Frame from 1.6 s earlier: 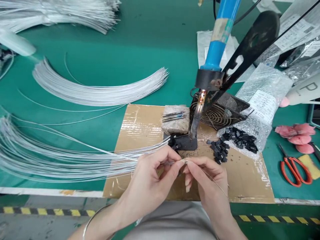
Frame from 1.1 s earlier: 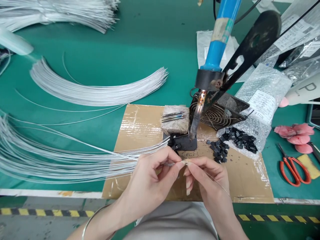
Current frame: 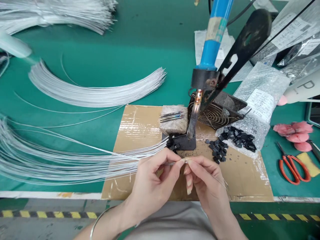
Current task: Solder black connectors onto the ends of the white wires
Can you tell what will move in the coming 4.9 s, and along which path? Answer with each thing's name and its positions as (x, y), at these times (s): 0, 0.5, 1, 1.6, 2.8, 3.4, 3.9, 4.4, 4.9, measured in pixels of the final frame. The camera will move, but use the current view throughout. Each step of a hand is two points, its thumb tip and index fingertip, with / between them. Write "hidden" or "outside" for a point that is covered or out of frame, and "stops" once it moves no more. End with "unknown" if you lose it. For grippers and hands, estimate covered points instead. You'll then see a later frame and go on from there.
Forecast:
small black connector: hidden hidden hidden hidden hidden (216, 160) (219, 166) (223, 164) (199, 163)
thin silver solder wire: (216, 177) (217, 176) (215, 176) (213, 178) (220, 174) (242, 201) (245, 205) (247, 200) (229, 179)
left hand: (150, 159)/(150, 169) (150, 159)/(152, 169) (150, 155)/(151, 165) (152, 157)/(152, 166) (151, 158)/(154, 166) (150, 157)/(154, 161) (149, 157)/(152, 163) (150, 155)/(150, 163) (153, 156)/(154, 165)
right hand: (159, 160)/(156, 163) (159, 159)/(156, 164) (161, 157)/(155, 156) (159, 159)/(156, 160) (161, 160)/(159, 160) (187, 159)/(187, 157) (186, 161)/(187, 159) (192, 160)/(192, 160) (171, 155)/(169, 156)

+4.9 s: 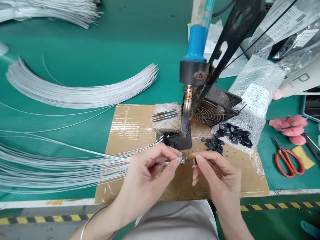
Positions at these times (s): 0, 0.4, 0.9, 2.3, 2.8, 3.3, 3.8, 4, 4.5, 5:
pair of white wires: (89, 151) (88, 150) (89, 149) (89, 141) stops
small black connector: (195, 161) (185, 161) (186, 160) (180, 141) stops
thin silver solder wire: (225, 178) (217, 180) (217, 180) (209, 167) (210, 168) (209, 168) (209, 168) (208, 167) (208, 169) (207, 171)
left hand: (147, 157)/(148, 166) (149, 158)/(151, 167) (149, 157)/(152, 165) (147, 138)/(148, 144) (146, 139)/(147, 146) (147, 138)/(149, 144) (146, 138)/(149, 145) (147, 139)/(149, 145) stops
right hand: (166, 155)/(164, 156) (158, 156)/(156, 157) (159, 157)/(156, 157) (163, 149)/(170, 158) (164, 148)/(170, 159) (162, 148)/(168, 158) (163, 150)/(167, 159) stops

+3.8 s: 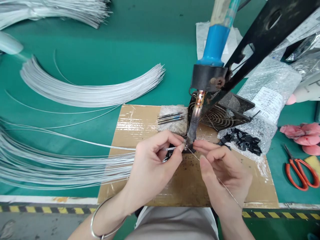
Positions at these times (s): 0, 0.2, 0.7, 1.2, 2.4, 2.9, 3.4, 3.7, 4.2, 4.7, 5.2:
left hand: (152, 143)/(155, 150) (153, 144)/(155, 151) (150, 145)/(153, 153) (152, 145)/(154, 153) (150, 146)/(153, 154) (151, 146)/(154, 153) (151, 146)/(154, 154) (151, 147)/(154, 155) (151, 146)/(153, 154) (152, 147)/(153, 155) (151, 147)/(153, 157)
right hand: (169, 155)/(174, 166) (168, 156)/(173, 166) (167, 155)/(172, 166) (167, 156)/(171, 167) (166, 156)/(169, 166) (166, 156)/(169, 165) (165, 157)/(167, 166) (164, 156)/(167, 164) stops

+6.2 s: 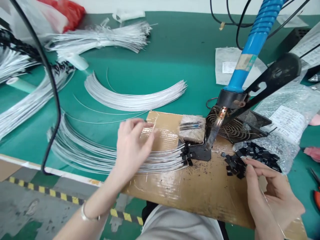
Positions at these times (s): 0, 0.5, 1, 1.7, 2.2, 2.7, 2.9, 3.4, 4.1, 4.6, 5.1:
pair of white wires: hidden hidden (134, 116) (127, 149) (126, 150) (126, 152) (127, 151) (134, 148) (120, 151) stops
thin silver solder wire: (258, 197) (268, 198) (255, 205) (233, 215) (233, 214) (229, 208) (224, 203) (235, 182) (233, 199) stops
left hand: (125, 127)/(123, 126) (131, 99)/(133, 102) (121, 107)/(120, 112) (141, 171)/(138, 184) (148, 176)/(152, 182) (167, 178)/(165, 188) (168, 181)/(167, 188) (167, 174)/(167, 179) (166, 170)/(165, 179) (166, 173)/(164, 185) (166, 171)/(164, 180)

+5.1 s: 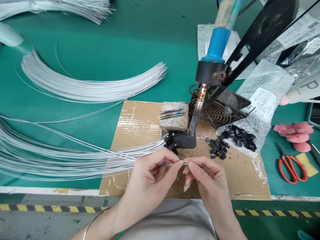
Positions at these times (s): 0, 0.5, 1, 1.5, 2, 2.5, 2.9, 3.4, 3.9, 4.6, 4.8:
small black connector: hidden hidden hidden hidden hidden hidden hidden hidden (213, 157) (198, 160) (193, 159)
thin silver solder wire: (213, 175) (214, 175) (214, 175) (216, 175) (214, 177) (215, 175) (216, 174) (221, 173) (230, 185) (231, 178) (224, 180)
left hand: (150, 160)/(148, 169) (149, 162)/(149, 171) (151, 161)/(150, 170) (150, 158)/(151, 167) (151, 156)/(153, 166) (148, 159)/(151, 169) (149, 159)/(150, 167) (150, 158)/(152, 166) (148, 155)/(151, 159) (149, 155)/(149, 161) (149, 157)/(151, 163)
right hand: (160, 162)/(156, 162) (161, 162)/(158, 166) (160, 161)/(156, 165) (160, 159)/(157, 163) (160, 161)/(157, 159) (160, 161)/(158, 165) (161, 160)/(158, 163) (162, 160)/(157, 160) (183, 155)/(183, 155) (170, 152)/(169, 153) (164, 152)/(163, 152)

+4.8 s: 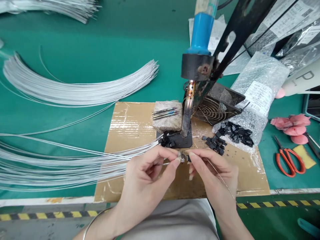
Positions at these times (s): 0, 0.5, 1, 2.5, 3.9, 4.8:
pair of white wires: (87, 153) (89, 149) (87, 146) (87, 139) stops
small black connector: (189, 158) (185, 159) (185, 150) (180, 139) stops
thin silver solder wire: (221, 179) (218, 180) (215, 177) (208, 165) (208, 166) (207, 168)
left hand: (144, 158)/(146, 164) (147, 157)/(149, 166) (147, 150)/(149, 156) (146, 138)/(149, 144) (146, 139)/(148, 145) (147, 139)/(147, 146)
right hand: (159, 153)/(157, 153) (157, 154)/(154, 154) (177, 152)/(170, 148) (163, 148)/(168, 157) (162, 147)/(166, 156) (163, 146)/(165, 156)

